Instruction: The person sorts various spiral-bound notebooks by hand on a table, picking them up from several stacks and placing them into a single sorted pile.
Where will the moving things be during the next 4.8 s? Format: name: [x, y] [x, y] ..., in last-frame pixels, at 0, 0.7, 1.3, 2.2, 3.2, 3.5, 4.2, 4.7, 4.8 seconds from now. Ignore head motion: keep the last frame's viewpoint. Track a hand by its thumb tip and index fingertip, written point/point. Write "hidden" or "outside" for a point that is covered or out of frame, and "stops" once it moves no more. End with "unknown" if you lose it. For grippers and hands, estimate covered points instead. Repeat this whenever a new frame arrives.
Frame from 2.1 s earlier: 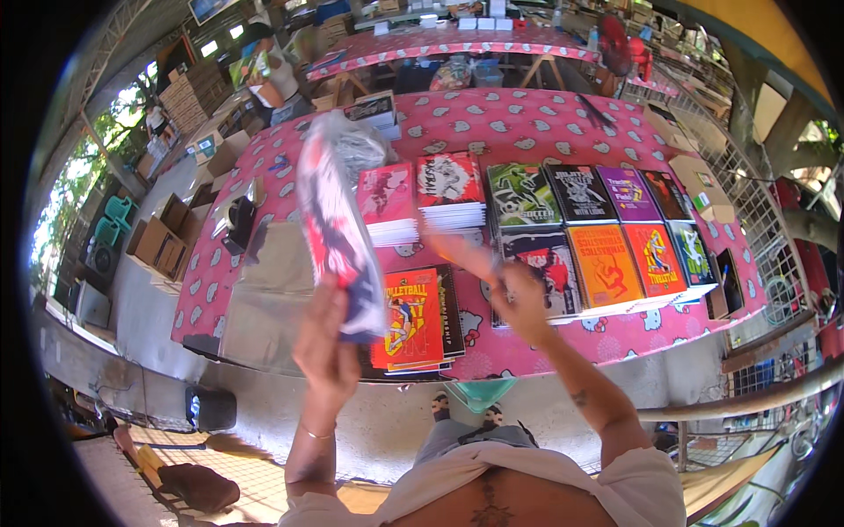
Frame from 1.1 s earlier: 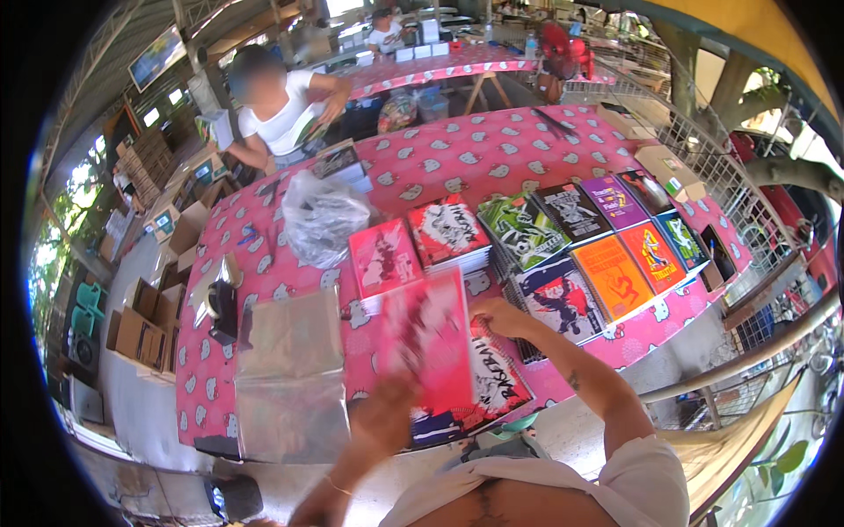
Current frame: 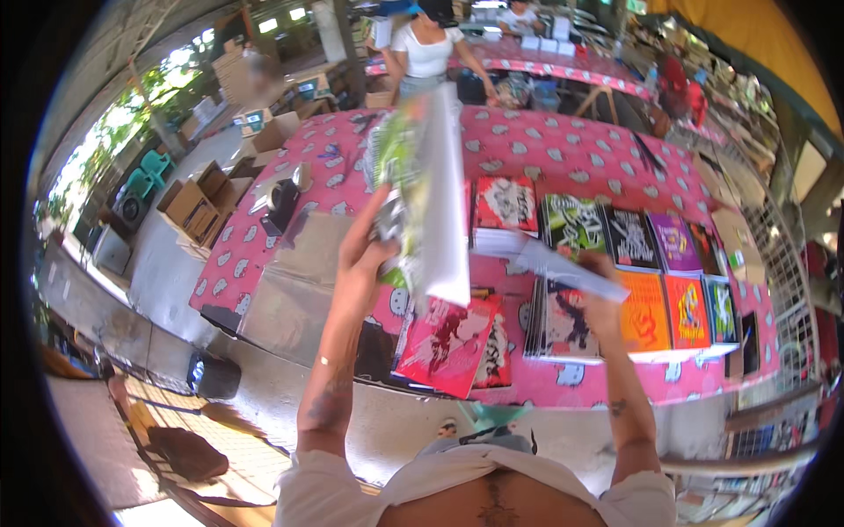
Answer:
green soccer notebook: [419, 195] [457, 327] [442, 320] [444, 319] hidden hidden hidden hidden hidden
purple track and field notebook: [674, 242] [674, 242] [674, 242] [621, 222] [452, 331] [452, 331] [452, 331] hidden hidden
black and red boxing notebook: [704, 249] [704, 249] [704, 249] [727, 249] hidden hidden hidden hidden hidden
red-orange volleyball notebook: [687, 311] [687, 311] [687, 311] [687, 311] [687, 311] [693, 311] [389, 320] [453, 349] [459, 336]
blue and green badminton notebook: [721, 310] [721, 310] [721, 310] [721, 310] [721, 310] [723, 308] [734, 303] [490, 314] [490, 314]
left hand: [403, 239]/[394, 196] [433, 320]/[423, 299] [411, 286]/[399, 281] [606, 215]/[601, 212] [593, 322]/[589, 286] [682, 353]/[699, 332] [306, 284]/[328, 269] [488, 291]/[468, 279] [545, 323]/[538, 295]
right hand: [588, 280]/[583, 260] [478, 331]/[497, 314] [524, 275]/[547, 252] [705, 238]/[708, 231] [666, 319]/[672, 308] [707, 314]/[716, 309] [744, 309]/[755, 291] [548, 347]/[555, 317] [636, 357]/[650, 321]

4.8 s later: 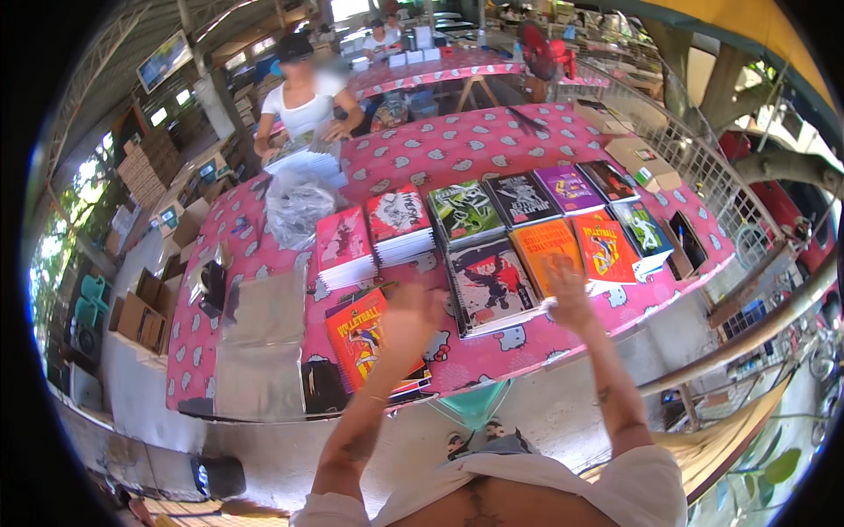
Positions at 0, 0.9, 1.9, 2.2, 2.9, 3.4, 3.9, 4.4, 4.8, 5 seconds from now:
navy and white karate notebook: [492, 282] [478, 266] [335, 338] [335, 338] hidden hidden hidden hidden hidden hidden
orange gymnastics notebook: [549, 253] [611, 164] [394, 338] [394, 338] [394, 338] hidden hidden hidden hidden hidden
pink tennis notebook: [342, 238] [342, 238] [324, 245] [261, 217] [349, 323] [349, 323] hidden hidden hidden hidden
red and white baseball notebook: [397, 212] [397, 212] [379, 219] [375, 265] hidden hidden hidden hidden hidden hidden
green soccer notebook: [466, 211] [466, 211] [466, 211] [466, 211] [444, 210] [315, 142] [356, 340] [367, 334] stops
black jiujitsu notebook: [522, 198] [522, 198] [522, 198] [522, 198] [500, 205] [522, 169] [403, 326] hidden hidden hidden
left hand: [445, 303]/[428, 282] [480, 320]/[494, 306] [313, 257]/[297, 266] [262, 230]/[255, 222] [443, 222]/[405, 216] [277, 166]/[257, 164] [346, 294]/[321, 273] [312, 326]/[313, 310] [292, 353]/[311, 347] [349, 410]/[374, 402]
right hand: [555, 298]/[549, 260] [661, 222]/[651, 206] [405, 241]/[394, 230] [416, 302]/[404, 292] [514, 215]/[526, 187] [550, 169]/[540, 144] [417, 309]/[427, 285] [405, 288]/[386, 296] [397, 266]/[394, 266] [321, 272]/[335, 271]

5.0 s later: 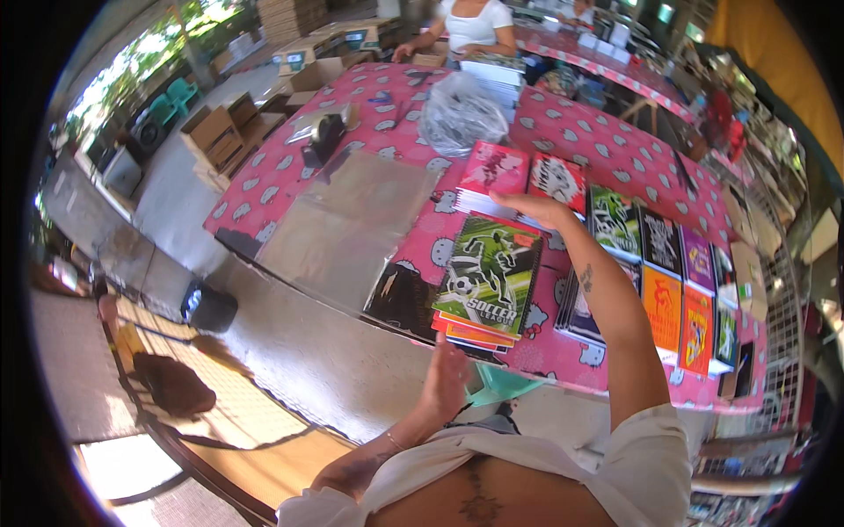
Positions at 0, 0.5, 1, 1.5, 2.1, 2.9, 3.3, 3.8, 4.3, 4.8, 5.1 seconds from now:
purple track and field notebook: [698, 258] [698, 258] [698, 258] [698, 258] [698, 258] [698, 258] [697, 259] [729, 256] [742, 208] [509, 103] [484, 158]
black and red boxing notebook: [724, 274] [724, 274] [724, 274] [724, 274] [724, 274] [724, 274] [724, 274] [719, 277] [716, 280] [738, 239] [657, 220]
left hand: [431, 337]/[451, 339] [477, 287]/[491, 285] [431, 317]/[456, 305] [408, 261]/[449, 273] [457, 273]/[453, 248] [656, 252]/[641, 234] [651, 252]/[632, 232] [713, 242]/[723, 220] [699, 203]/[698, 184] [512, 126]/[469, 85] [448, 156]/[453, 130]
right hand: [492, 194]/[492, 199] [484, 225]/[487, 231] [511, 230]/[499, 250] [546, 299]/[517, 298] [542, 263]/[545, 254] [685, 267]/[704, 258] [688, 268]/[708, 251] [715, 253]/[725, 230] [724, 291]/[728, 295] [756, 264]/[765, 253] [672, 258]/[683, 221]

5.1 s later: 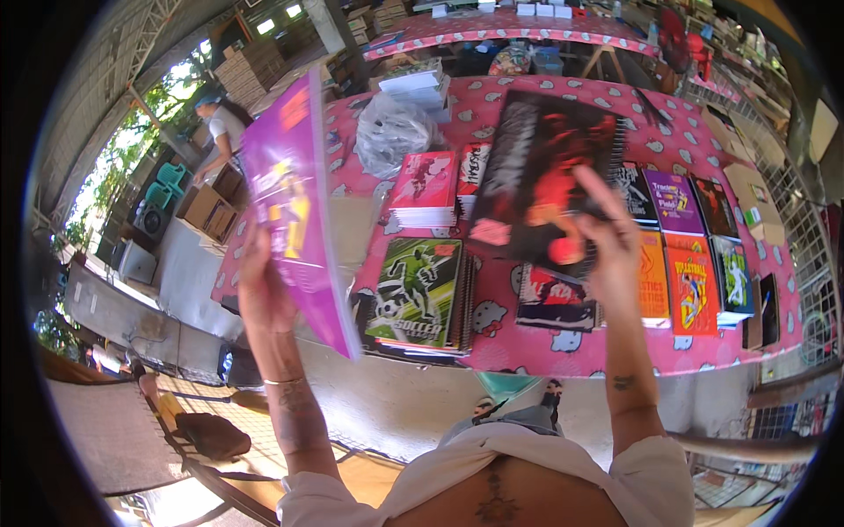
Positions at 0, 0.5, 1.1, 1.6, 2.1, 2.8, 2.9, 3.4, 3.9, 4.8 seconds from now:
purple track and field notebook: [297, 211] [408, 292] [424, 293] [424, 293] hidden hidden hidden hidden hidden hidden
black and red boxing notebook: [547, 182] [465, 273] hidden hidden hidden hidden hidden hidden hidden hidden
red-orange volleyball notebook: [691, 290] [691, 290] [691, 290] [690, 284] [532, 262] [412, 293] [412, 293] [412, 293] hidden hidden
blue and green badminton notebook: [733, 275] [733, 275] [733, 275] [736, 281] [738, 256] [464, 288] [464, 288] hidden hidden hidden
navy and white karate notebook: [555, 298] [555, 298] [555, 298] [555, 298] [555, 298] [555, 298] [562, 277] [310, 206] [433, 292] hidden
orange gymnastics notebook: [650, 274] [650, 274] [650, 274] [650, 274] [650, 274] [650, 274] [640, 273] [481, 242] [493, 302] hidden
pink tennis notebook: [426, 179] [426, 179] [426, 179] [426, 179] [426, 179] [426, 179] [426, 179] [426, 179] [426, 179] [416, 295]
red and white baseball notebook: [473, 167] [473, 167] [473, 167] [473, 167] [473, 167] [473, 167] [473, 167] [473, 167] [495, 166] [498, 312]
left hand: [258, 228]/[276, 197] [395, 291]/[380, 278] [432, 288]/[396, 245] [683, 338]/[705, 318] [423, 309]/[407, 254] [554, 362]/[551, 304] [566, 340]/[564, 299] [305, 322]/[298, 287] [408, 204]/[408, 184] [392, 320]/[386, 275]
right hand: [580, 221]/[585, 171] [440, 300]/[474, 261] [501, 286]/[536, 247] [713, 286]/[726, 274] [736, 297]/[743, 280] [608, 279]/[634, 263] [606, 282]/[633, 266] [523, 273]/[522, 252] [486, 203]/[474, 186] [516, 274]/[512, 248]

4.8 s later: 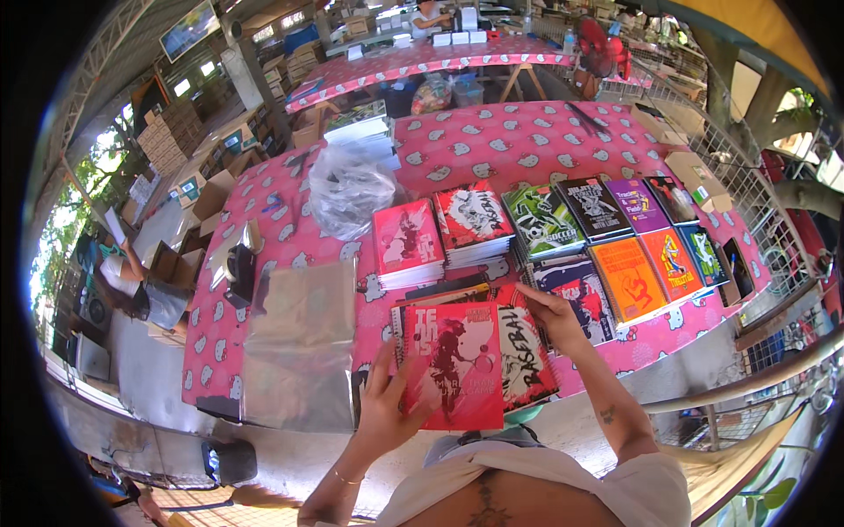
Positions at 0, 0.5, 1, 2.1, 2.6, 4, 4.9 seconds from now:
pink tennis notebook: [451, 365] [446, 346] [421, 358] [502, 371] hidden hidden hidden
green soccer notebook: [541, 219] [541, 219] [541, 219] [390, 214] [443, 366] [481, 386] hidden
black jiujitsu notebook: [593, 207] [593, 207] [593, 207] [618, 186] hidden hidden hidden
purple track and field notebook: [637, 204] [637, 204] [637, 204] [637, 204] [637, 204] [574, 183] [475, 342]
black and red boxing notebook: [673, 200] [673, 200] [673, 200] [673, 200] [673, 200] [685, 173] [548, 354]
left hand: [433, 398]/[415, 355] [413, 341]/[396, 311] [476, 415]/[450, 388] [318, 359]/[182, 330] [383, 357]/[372, 332] [493, 257]/[459, 235] [675, 305]/[679, 276]
right hand: [528, 312]/[518, 289] [479, 314]/[475, 298] [392, 316]/[422, 306] [585, 226]/[587, 189] [465, 327]/[471, 295] [673, 207]/[669, 192] [691, 244]/[699, 231]

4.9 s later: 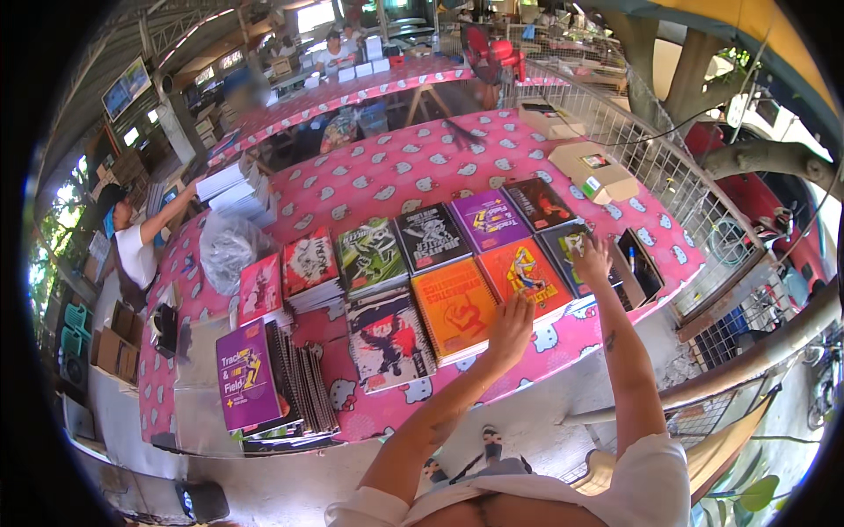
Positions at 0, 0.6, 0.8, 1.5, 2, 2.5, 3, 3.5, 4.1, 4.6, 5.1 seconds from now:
red-orange volleyball notebook: [525, 278] [146, 429] [222, 384] [225, 389] [225, 389] hidden hidden hidden hidden hidden hidden
blue and green badminton notebook: [578, 254] [293, 301] [268, 382] hidden hidden hidden hidden hidden hidden hidden hidden
navy and white karate notebook: [389, 340] [389, 340] [389, 340] [340, 354] [153, 402] [293, 383] hidden hidden hidden hidden hidden
orange gymnastics notebook: [456, 306] [456, 306] [456, 306] [477, 291] [277, 363] [334, 380] hidden hidden hidden hidden hidden
pink tennis notebook: [260, 287] [260, 287] [260, 287] [260, 287] [260, 287] [272, 286] [168, 277] [237, 381] [237, 381] [237, 381] hidden
red and white baseball notebook: [309, 261] [309, 261] [309, 261] [309, 261] [309, 261] [309, 261] [250, 375] [277, 362] [277, 362] hidden hidden
green soccer notebook: [371, 254] [371, 254] [371, 254] [371, 254] [371, 254] [371, 254] [371, 254] [371, 254] [378, 245] [70, 307] [244, 385]
black jiujitsu notebook: [433, 237] [433, 237] [433, 237] [433, 237] [433, 237] [433, 237] [433, 237] [429, 232] [454, 222] [236, 359] [287, 373]
left hand: [536, 328]/[535, 295] [90, 342]/[98, 325] [210, 330]/[211, 319] [283, 366]/[277, 339] [129, 327]/[137, 320] [263, 305]/[254, 302] [150, 285]/[148, 280] [232, 288]/[224, 266] [341, 233]/[327, 231] unknown
right hand: [575, 251]/[587, 233] [359, 302]/[370, 246] [288, 367]/[291, 330] [490, 291]/[500, 262] [283, 369]/[284, 332] [327, 283]/[323, 277] [262, 431]/[251, 413] [414, 241]/[421, 230] [471, 208]/[475, 183] [263, 364]/[254, 316] [262, 353]/[282, 314]

